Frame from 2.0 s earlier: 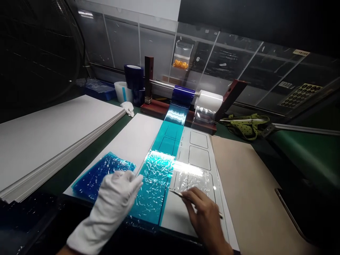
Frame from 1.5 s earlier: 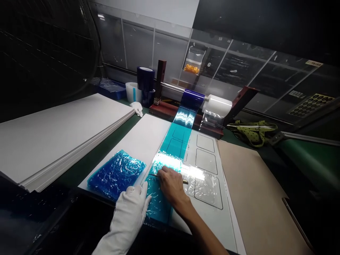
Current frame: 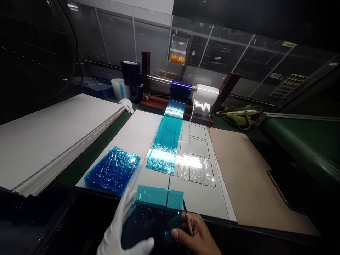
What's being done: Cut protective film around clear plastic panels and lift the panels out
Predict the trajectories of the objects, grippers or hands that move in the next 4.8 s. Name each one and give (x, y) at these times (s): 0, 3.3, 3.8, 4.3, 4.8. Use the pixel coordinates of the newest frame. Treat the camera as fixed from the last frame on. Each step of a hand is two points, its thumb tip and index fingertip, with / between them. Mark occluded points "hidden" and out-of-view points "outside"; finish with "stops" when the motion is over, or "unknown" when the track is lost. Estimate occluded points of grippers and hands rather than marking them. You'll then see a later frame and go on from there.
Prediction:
slim craft knife: (188, 220) (251, 201) stops
panel covered in blue film: (154, 216) hidden hidden (127, 168) (127, 168)
clear plastic panel: hidden hidden outside (298, 192) (275, 191)

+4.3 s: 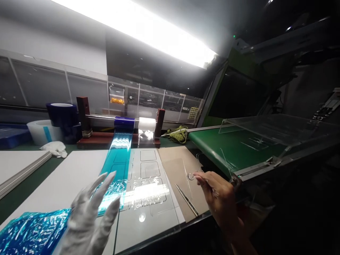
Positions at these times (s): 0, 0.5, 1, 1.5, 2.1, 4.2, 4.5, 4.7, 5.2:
slim craft knife: (186, 200) (186, 200) (186, 200) (186, 200) (186, 200) (186, 200) (186, 200) (186, 200) (176, 198)
clear plastic panel: (175, 174) (172, 181) (167, 184) (165, 188) (142, 201) hidden (114, 237) (113, 237) (139, 230)
clear plastic panel: (214, 170) (209, 167) (203, 178) (194, 178) (181, 173) (173, 184) (172, 167) stops
right hand: (197, 177)/(193, 178) (197, 176)/(193, 177) (193, 178)/(186, 176) (187, 179)/(182, 180) (166, 185)/(163, 188) (177, 206)/(175, 167) (172, 176)/(176, 157) (175, 173)/(177, 161) (173, 191)/(169, 198)

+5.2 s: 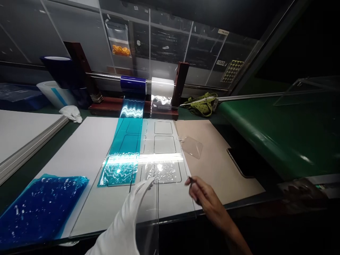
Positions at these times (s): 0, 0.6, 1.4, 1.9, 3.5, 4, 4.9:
slim craft knife: (193, 184) (166, 227) (209, 204) (207, 175) stops
clear plastic panel: (148, 216) (149, 230) (157, 215) (141, 211) (162, 170) stops
clear plastic panel: (192, 147) (192, 147) (192, 147) (192, 147) (192, 147) (192, 149) (173, 197)
left hand: (159, 251)/(148, 182) (149, 252)/(147, 194) (165, 249)/(155, 178) (109, 191)/(161, 189) unknown
right hand: (192, 183)/(185, 187) outside/(163, 244) (198, 203)/(205, 216) (177, 203)/(181, 167) (162, 151)/(157, 130) (178, 133)/(181, 127) (225, 171)/(215, 170)

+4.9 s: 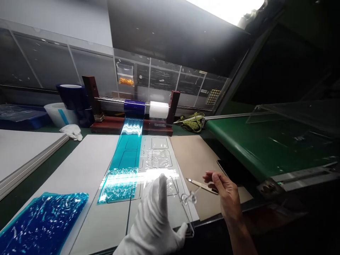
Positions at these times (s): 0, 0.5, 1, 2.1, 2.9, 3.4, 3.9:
slim craft knife: (202, 186) (202, 186) (202, 186) (202, 186) (198, 183) (186, 212) (179, 233)
clear plastic panel: (173, 205) (169, 209) (173, 211) hidden hidden (154, 235) (162, 242)
left hand: (177, 220)/(162, 181) (172, 220)/(172, 187) (181, 222)/(167, 185) unknown
right hand: (212, 175)/(206, 176) (182, 192)/(180, 204) (189, 185)/(185, 201) outside (201, 186)/(202, 182) (189, 210)/(181, 221) outside/(184, 245)

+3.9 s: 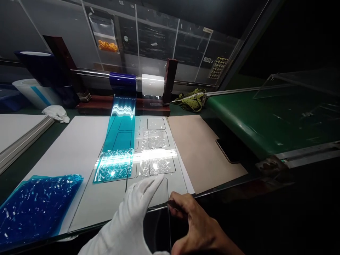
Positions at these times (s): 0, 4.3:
slim craft knife: (174, 205) (202, 163)
right hand: outside/(177, 218) (220, 193)/(231, 178)

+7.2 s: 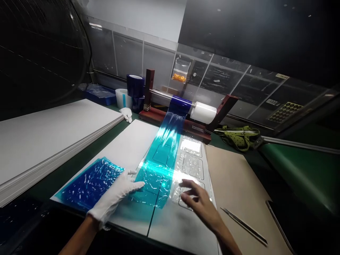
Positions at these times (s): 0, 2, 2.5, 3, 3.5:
slim craft knife: (244, 226) (221, 190) (200, 172) (235, 213) (213, 212)
right hand: (181, 192)/(180, 181) (211, 183)/(205, 183) (193, 170)/(191, 175) (222, 206)/(222, 207) (211, 211)/(213, 215)

